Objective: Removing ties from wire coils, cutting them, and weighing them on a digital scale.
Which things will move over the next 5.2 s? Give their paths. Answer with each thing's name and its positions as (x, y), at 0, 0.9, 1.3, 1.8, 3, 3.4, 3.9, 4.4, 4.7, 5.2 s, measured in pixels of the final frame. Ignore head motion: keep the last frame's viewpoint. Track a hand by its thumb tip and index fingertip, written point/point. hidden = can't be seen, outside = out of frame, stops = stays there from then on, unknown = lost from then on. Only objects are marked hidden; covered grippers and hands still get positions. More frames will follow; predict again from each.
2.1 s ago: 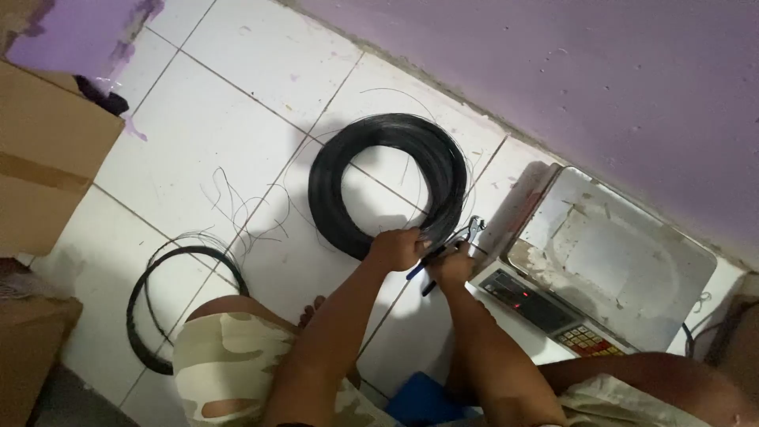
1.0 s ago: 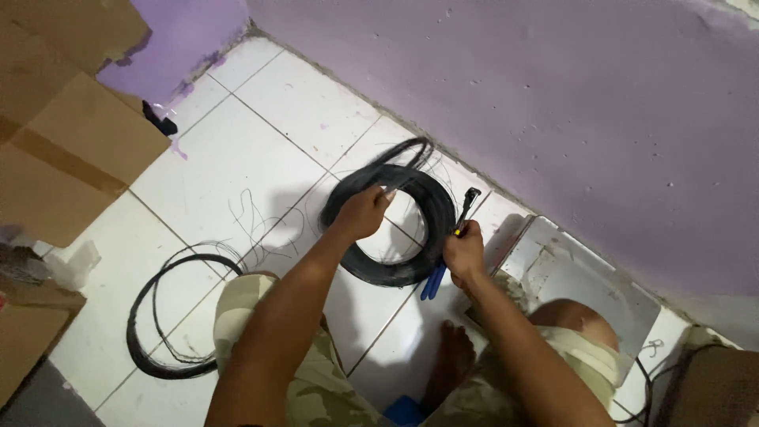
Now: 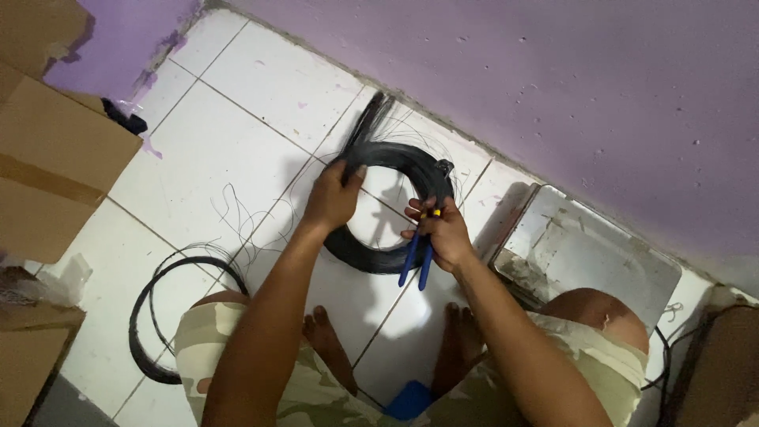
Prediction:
blue-handled cutting pincers: (429, 216) (453, 225) (443, 221) (415, 209) (434, 221) (448, 228) (416, 219) (417, 203) (411, 212) (401, 223)
small black wire coil: (359, 148) (352, 151) (366, 163) (372, 175) (351, 162) (346, 155) (357, 154) (376, 176) (385, 193) (336, 186)
left hand: (363, 165)/(361, 171) (379, 193)/(361, 192) (394, 214)/(378, 206) (389, 214)/(386, 211) (344, 166)/(350, 181) (339, 166)/(348, 178) (351, 169)/(354, 184) (391, 214)/(373, 200) (368, 199)/(360, 201) (341, 192)/(336, 196)
right hand: (417, 232)/(427, 203) (440, 232)/(449, 216) (426, 233)/(440, 210) (400, 229)/(409, 198) (422, 226)/(422, 206) (435, 230)/(437, 219) (404, 236)/(409, 201) (406, 224)/(413, 182) (403, 229)/(402, 191) (398, 236)/(389, 206)

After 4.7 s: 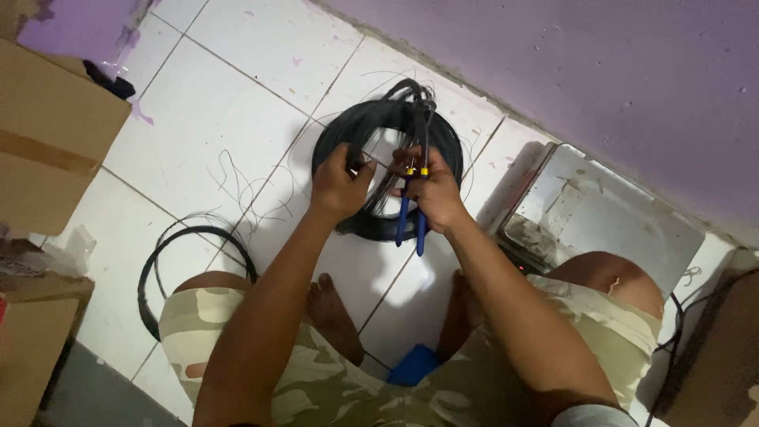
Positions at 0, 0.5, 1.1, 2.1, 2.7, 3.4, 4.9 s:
blue-handled cutting pincers: (417, 174) (406, 187) (383, 202) (386, 205) (401, 201) (417, 202) (392, 229)
small black wire coil: (389, 154) (335, 148) (350, 160) (357, 158) (361, 156) (367, 153) (374, 204)
left hand: (371, 162)/(362, 164) (341, 154)/(336, 158) (357, 149)/(355, 163) (363, 150)/(361, 157) (367, 149)/(364, 157) (380, 154)/(375, 167) (395, 202)/(389, 204)
right hand: (408, 194)/(407, 152) (403, 201)/(393, 169) (383, 221)/(371, 188) (384, 217)/(378, 207) (397, 209)/(393, 195) (406, 205)/(421, 203) (397, 189)/(399, 190)

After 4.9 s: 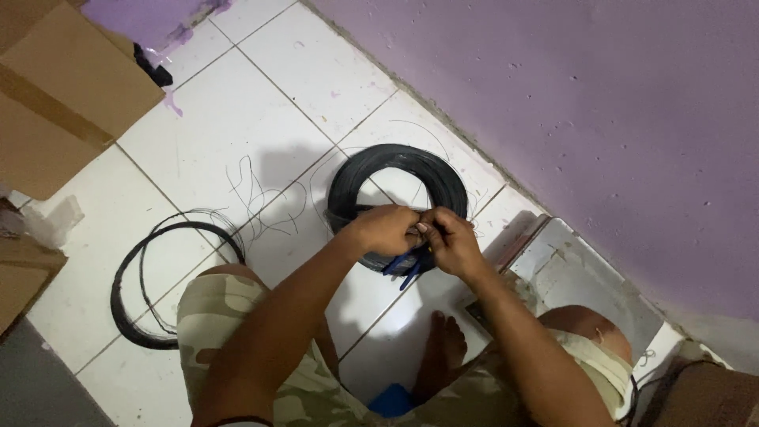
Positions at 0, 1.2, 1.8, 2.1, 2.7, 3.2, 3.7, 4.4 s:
small black wire coil: (397, 235) (406, 232) (413, 237) (415, 239) (428, 247) (416, 240) (422, 244) (420, 237)
left hand: (419, 237)/(410, 238) (417, 219)/(417, 212) (424, 223)/(423, 220) (427, 228)/(439, 210) (425, 228)/(444, 210) (432, 236)/(436, 228) (434, 234)/(436, 231) (431, 224)/(435, 216)
right hand: (420, 226)/(422, 227) (436, 235)/(430, 211) (437, 224)/(441, 218) (445, 222)/(450, 218) (451, 220)/(453, 210) (447, 243)/(447, 231) (441, 243)/(443, 234) (454, 230)/(453, 211)

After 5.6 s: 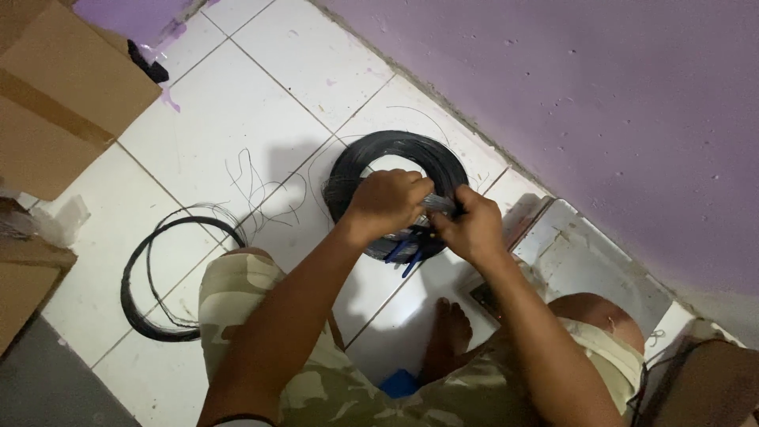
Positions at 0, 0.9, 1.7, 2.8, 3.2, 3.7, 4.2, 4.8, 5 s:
small black wire coil: (406, 213) (431, 190) (428, 199) (396, 216) (288, 210) (233, 246) (270, 256) (273, 259) (263, 258)
left hand: (416, 207)/(423, 194) (400, 169)/(402, 147) (410, 192)/(410, 180) (413, 202)/(407, 208) (297, 193)/(298, 205) (225, 224)/(229, 231) (246, 209)/(251, 220) (248, 213)/(254, 229) (246, 215)/(251, 235)
right hand: (437, 217)/(451, 211) (488, 189)/(492, 193) (476, 201)/(476, 187) (423, 208)/(432, 202) (314, 196)/(308, 187) (246, 223)/(237, 213) (267, 190)/(270, 197) (250, 198)/(271, 213) (258, 204)/(273, 219)

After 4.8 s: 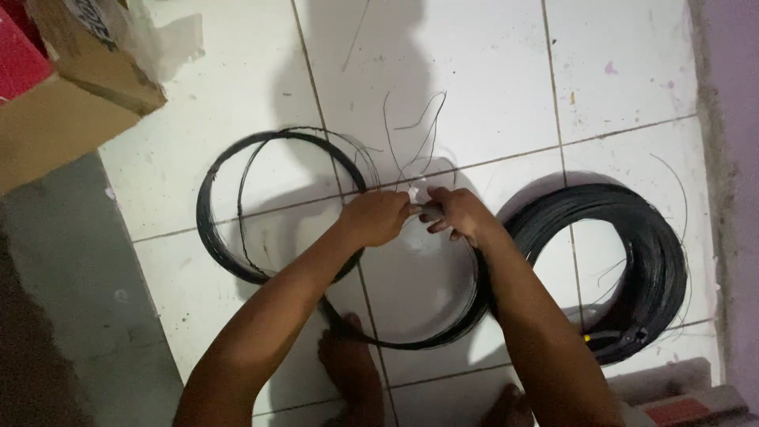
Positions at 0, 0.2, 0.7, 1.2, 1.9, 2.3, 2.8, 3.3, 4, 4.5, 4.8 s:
small black wire coil: (406, 278) (408, 291) outside outside outside outside outside outside outside outside outside
short thin tie wire: (415, 192) (430, 209) outside outside outside outside outside outside outside outside outside
left hand: (411, 203)/(400, 218) (429, 233)/(411, 252) outside outside outside outside outside outside outside outside outside
right hand: (425, 185)/(425, 206) (441, 214)/(436, 230) outside outside outside outside outside outside outside outside outside

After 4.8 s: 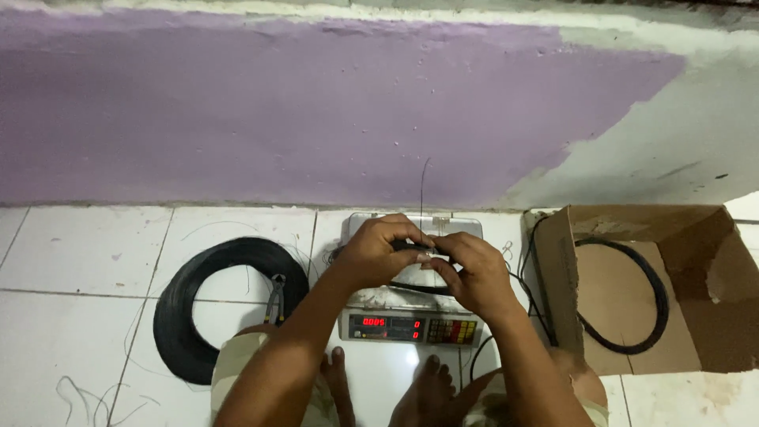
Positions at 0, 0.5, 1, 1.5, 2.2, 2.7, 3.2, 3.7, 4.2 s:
short thin tie wire: (422, 206) (437, 217) (429, 228) (438, 237) (440, 227) (440, 246) (436, 249) (433, 249) hidden
left hand: (424, 258)/(427, 247) (422, 264)/(431, 252) (423, 260)/(426, 255) (428, 276)/(428, 255) (424, 271)/(434, 222) (424, 263)/(436, 262) (430, 273)/(432, 267) (421, 258)/(422, 245) (414, 253)/(417, 238)
right hand: (431, 258)/(428, 245) (434, 257)/(444, 253) (434, 253)/(441, 245) (433, 256)/(439, 247) (432, 257)/(438, 246) (439, 255)/(442, 245) (434, 255)/(438, 244) (432, 255)/(436, 242) (426, 245)/(431, 243)

